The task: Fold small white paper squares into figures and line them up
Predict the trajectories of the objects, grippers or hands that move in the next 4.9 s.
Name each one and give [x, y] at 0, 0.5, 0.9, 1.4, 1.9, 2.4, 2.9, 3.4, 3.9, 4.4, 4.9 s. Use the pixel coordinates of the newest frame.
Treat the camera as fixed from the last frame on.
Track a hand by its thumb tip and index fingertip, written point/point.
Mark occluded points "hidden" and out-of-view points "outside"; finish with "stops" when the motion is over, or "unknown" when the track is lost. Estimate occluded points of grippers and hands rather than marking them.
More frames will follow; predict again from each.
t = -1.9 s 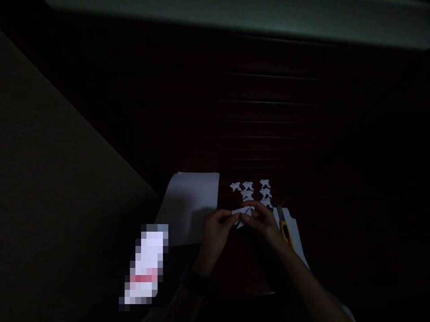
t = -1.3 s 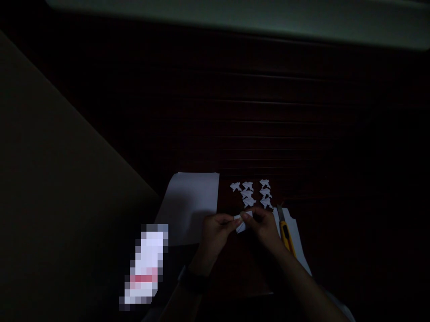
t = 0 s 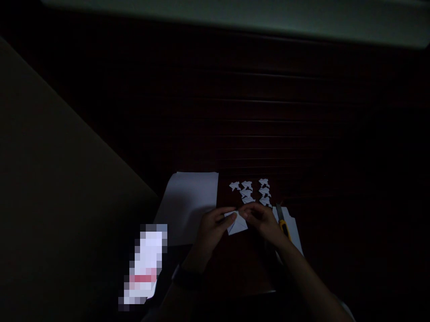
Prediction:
left hand: [236, 215]/[235, 208] [230, 209]/[235, 207] [231, 211]/[233, 209] [234, 215]/[234, 211] [237, 218]/[237, 212] [237, 220]/[236, 211] [238, 220]/[236, 211] [238, 219]/[238, 209] [241, 221]/[235, 210] [243, 226]/[238, 216] [243, 224]/[237, 214]
right hand: [244, 214]/[241, 211] [247, 221]/[240, 212] [244, 223]/[239, 214] [241, 218]/[238, 218] [240, 217]/[239, 218] [241, 214]/[241, 215] [241, 212]/[242, 216] [241, 212]/[238, 209] [240, 214]/[238, 209] [242, 217]/[240, 214] [244, 214]/[239, 212]

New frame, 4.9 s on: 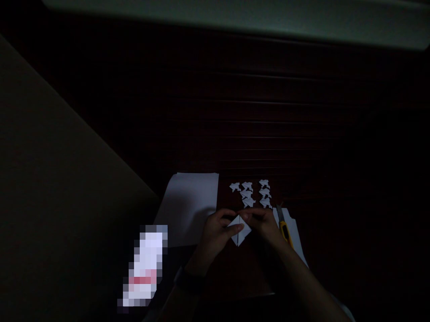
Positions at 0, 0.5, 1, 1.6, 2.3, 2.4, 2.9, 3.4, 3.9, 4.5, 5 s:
partly folded white origami paper: [239, 230] [240, 231] [240, 232] [238, 228] [238, 234] [238, 235] [240, 239] [239, 240] [238, 237] [238, 219] [240, 220]
left hand: [243, 225]/[237, 216] [244, 227]/[238, 215] [244, 227]/[239, 217] [242, 224]/[236, 215] [238, 216]/[238, 223] [236, 215]/[235, 224] [239, 219]/[239, 227] [240, 222]/[241, 229] [239, 220]/[240, 226] [230, 211]/[232, 215] [230, 211]/[231, 216]
right hand: [244, 215]/[240, 214] [242, 215]/[241, 221] [242, 216]/[245, 224] [244, 212]/[243, 223] [241, 221]/[243, 227] [240, 222]/[242, 227] [235, 232]/[238, 218] [238, 229]/[240, 218] [239, 227]/[239, 214] [239, 226]/[236, 212] [238, 232]/[234, 217]

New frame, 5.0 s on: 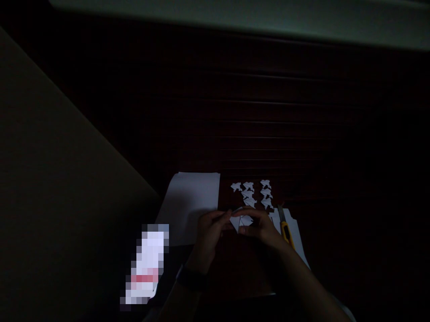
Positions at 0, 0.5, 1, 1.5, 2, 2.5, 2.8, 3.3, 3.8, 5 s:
right hand: [240, 231]/[236, 216] [241, 227]/[238, 220] [240, 229]/[237, 223] [239, 229]/[236, 227] [239, 221]/[239, 220] [239, 220]/[240, 216] [240, 219]/[240, 216] [242, 221]/[249, 219] [241, 224]/[249, 218] [242, 218]/[240, 208]

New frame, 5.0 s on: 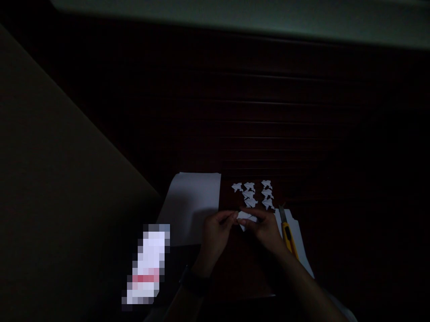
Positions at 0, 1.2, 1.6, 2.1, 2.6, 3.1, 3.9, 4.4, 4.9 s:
partly folded white origami paper: [246, 219] [247, 220] [248, 222] [248, 221] [248, 221] [238, 200] [243, 206] [245, 207] [247, 209]
left hand: [236, 214]/[239, 215] [238, 214]/[240, 224] [238, 213]/[242, 226] [240, 217]/[241, 227] [241, 219]/[242, 228] [237, 215]/[241, 213] [244, 219]/[249, 224] [247, 221]/[251, 225] [247, 223]/[250, 230]
right hand: [243, 219]/[241, 209] [243, 220]/[241, 209] [246, 219]/[244, 208] [244, 222]/[241, 210] [241, 230]/[239, 213] [245, 211]/[245, 208] [249, 213]/[248, 214] [249, 213]/[250, 215] [249, 217]/[256, 197]

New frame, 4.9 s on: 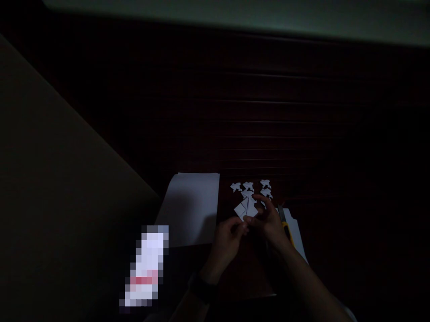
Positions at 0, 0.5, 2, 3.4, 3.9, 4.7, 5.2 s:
partly folded white origami paper: [246, 209] [251, 217] [249, 218] [243, 225] [243, 216] [242, 231] [243, 234]
left hand: [246, 223]/[249, 230] [249, 230]/[251, 237] [241, 225]/[243, 232] [236, 218]/[234, 229] [239, 217]/[241, 220] [239, 222]/[244, 223] [241, 228]/[246, 224]
right hand: [248, 217]/[255, 197] [251, 220]/[254, 203] [244, 218]/[247, 209] [244, 222]/[244, 209] [248, 212]/[244, 205] [243, 219]/[243, 221] [244, 222]/[243, 225]

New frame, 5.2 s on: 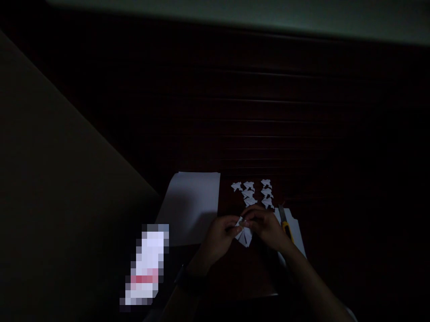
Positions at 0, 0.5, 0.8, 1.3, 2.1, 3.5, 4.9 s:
partly folded white origami paper: [244, 233] [243, 231] [243, 231] [242, 230] [242, 236] [242, 238] [245, 244]
left hand: [242, 227]/[247, 224] [241, 226]/[244, 223] [241, 226]/[242, 223] [244, 227]/[243, 223] [245, 234]/[241, 224] [245, 232]/[240, 224] [243, 228]/[246, 233]
right hand: [245, 222]/[244, 225] [245, 219]/[244, 223] [246, 219]/[244, 222] [247, 220]/[245, 222] [242, 224]/[244, 222] [245, 224]/[243, 225] [249, 230]/[251, 226]

